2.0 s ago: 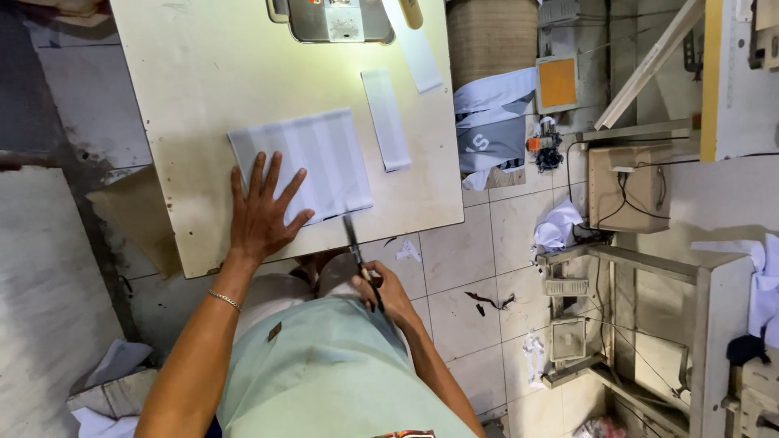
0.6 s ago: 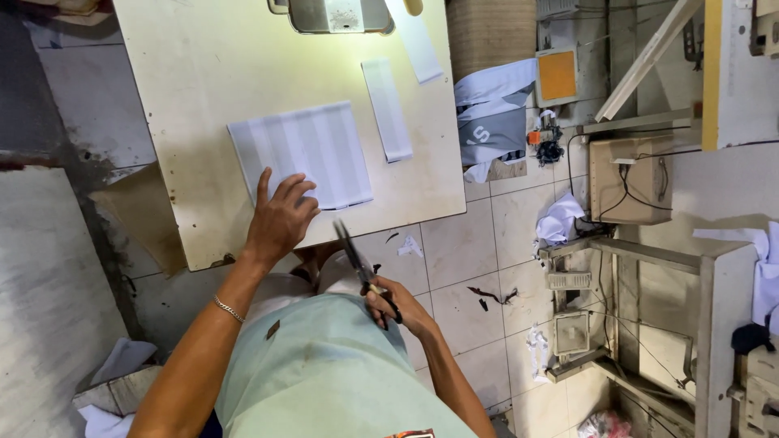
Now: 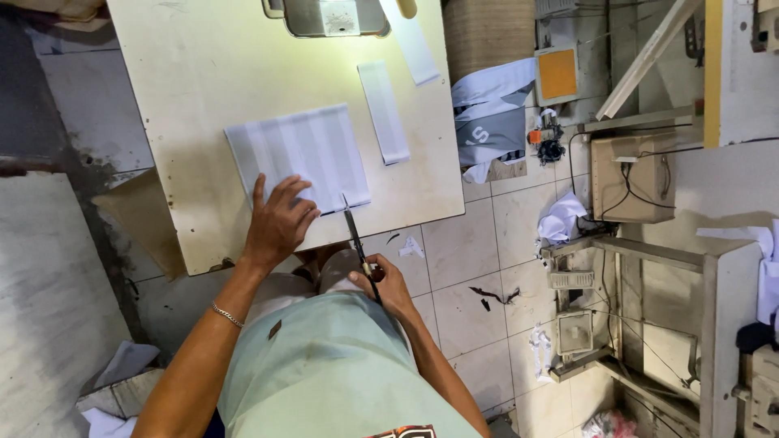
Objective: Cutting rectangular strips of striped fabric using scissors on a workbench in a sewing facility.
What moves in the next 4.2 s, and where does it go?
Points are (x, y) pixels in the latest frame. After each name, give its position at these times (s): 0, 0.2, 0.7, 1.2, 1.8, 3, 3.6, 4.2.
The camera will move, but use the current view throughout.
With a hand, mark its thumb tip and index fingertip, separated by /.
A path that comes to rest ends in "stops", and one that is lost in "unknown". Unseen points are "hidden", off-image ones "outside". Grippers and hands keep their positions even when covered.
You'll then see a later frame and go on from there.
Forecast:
black-handled scissors: (362, 255) (360, 256) (360, 254) (362, 254) (353, 232) (346, 209) (343, 193) (338, 175)
left hand: (320, 210)/(310, 205) (310, 203)/(294, 164) stops
right hand: (349, 274)/(360, 266) (347, 277)/(361, 271) (344, 274)/(361, 268) (346, 280)/(360, 272) (335, 253)/(353, 251) (329, 236)/(349, 236) (323, 219)/(342, 219) (317, 199)/(339, 204)

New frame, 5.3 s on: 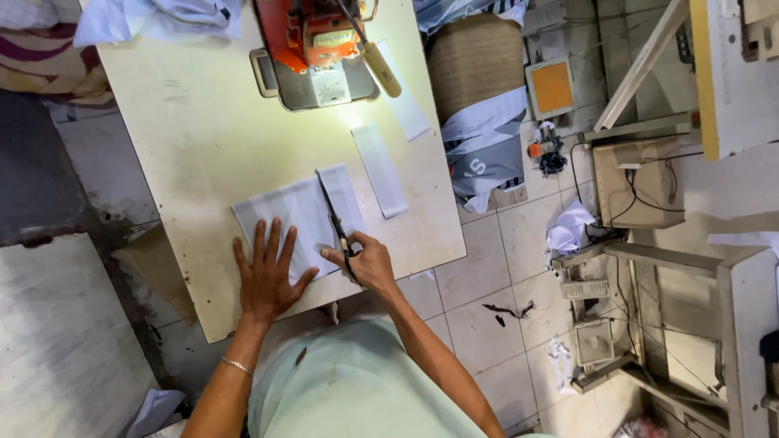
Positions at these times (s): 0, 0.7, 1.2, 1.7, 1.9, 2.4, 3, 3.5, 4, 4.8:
black-handled scissors: (337, 226) (416, 278) (351, 322) (340, 311) (338, 309) (337, 308) (338, 308) (339, 305) (337, 304) (329, 288)
left hand: (320, 267)/(296, 228) (335, 207)/(312, 159) (285, 277)/(266, 233) (285, 278)/(270, 235) (286, 278)/(271, 234) (287, 278)/(271, 234) (287, 278)/(270, 234) (287, 278)/(271, 234) (288, 279)/(269, 233) (289, 281)/(265, 232)
right hand: (323, 254)/(344, 252) (403, 297)/(410, 300) (349, 346)/(357, 352) (328, 340)/(340, 328) (328, 337)/(339, 326) (326, 336)/(338, 324) (323, 335)/(337, 323) (326, 332)/(342, 324) (323, 334)/(345, 321) (311, 319)/(334, 311)

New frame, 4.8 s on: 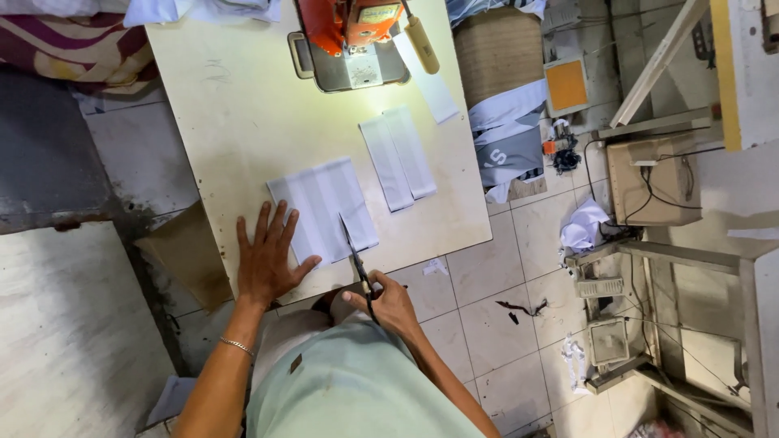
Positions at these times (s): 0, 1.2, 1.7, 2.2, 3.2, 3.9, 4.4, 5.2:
black-handled scissors: (359, 266) (348, 236) (345, 221) (345, 215) (344, 212) (380, 222) (375, 309) (343, 292)
white fabric strip: hidden hidden hidden hidden (349, 188) (355, 163) stops
right hand: (343, 296)/(363, 290) (332, 264)/(353, 263) (326, 249)/(351, 250) (329, 249)/(350, 247) (328, 243)/(349, 240) (369, 255)/(385, 249) (372, 326)/(372, 333) (330, 324)/(350, 307)

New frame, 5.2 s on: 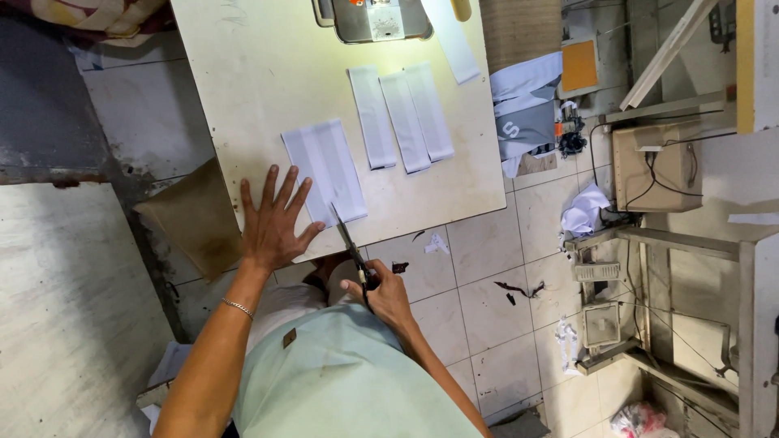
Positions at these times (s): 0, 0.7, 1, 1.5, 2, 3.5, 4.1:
black-handled scissors: (355, 253) (355, 255) (356, 255) (346, 234) (347, 231) (333, 200) (327, 180)
left hand: (325, 223)/(311, 180) (325, 224)/(310, 180) (325, 224)/(309, 180) (327, 223)/(306, 177) (327, 222)/(306, 174) (322, 196)/(300, 143) (322, 197)/(300, 143)
right hand: (342, 283)/(361, 269) (344, 281)/(361, 275) (346, 285)/(364, 279) (331, 263)/(353, 259) (327, 262)/(354, 256) (318, 227)/(339, 233) (307, 209)/(336, 217)

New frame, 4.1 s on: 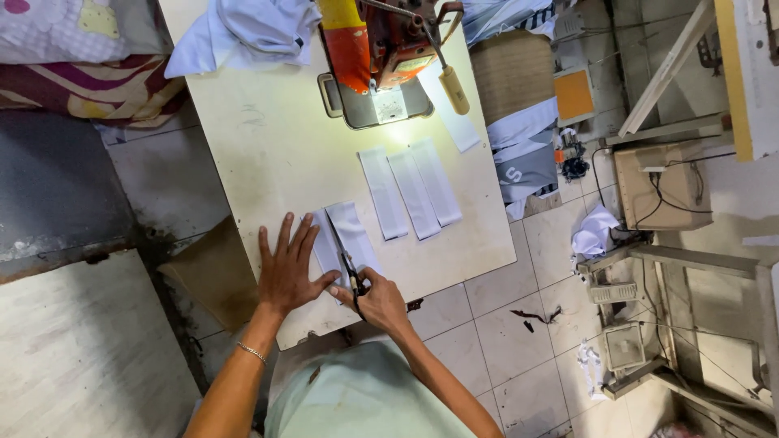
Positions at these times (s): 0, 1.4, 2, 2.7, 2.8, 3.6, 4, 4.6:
black-handled scissors: (346, 258) (361, 264) (450, 333) (493, 327) (502, 329) (511, 281) (505, 266) (520, 230)
white striped fabric piece: (332, 249) (332, 249) (332, 249) (338, 256) (343, 259) (317, 219) (363, 192) (383, 186)
white fabric strip: (437, 181) (437, 181) (437, 181) (437, 181) (437, 181) (437, 181) (437, 181) (399, 171)
white fabric strip: (414, 195) (414, 195) (414, 195) (414, 195) (414, 195) (414, 195) (414, 195) (396, 188)
white fabric strip: (353, 237) (353, 237) (353, 237) (353, 237) (353, 237) (330, 202) (366, 190) (377, 184)
left hand: (341, 272)/(318, 224) (338, 275)/(312, 233) (331, 289)/(308, 251) (370, 273)/(329, 262) (378, 275)/(336, 265) (327, 228)/(318, 211) (408, 202)/(388, 175) (392, 189)/(386, 178)
right hand: (329, 291)/(356, 290) (351, 300)/(369, 287) (434, 348)/(447, 359) (497, 353)/(493, 343) (504, 352)/(501, 345) (503, 299)/(505, 302) (498, 284)/(500, 287) (522, 255)/(519, 245)

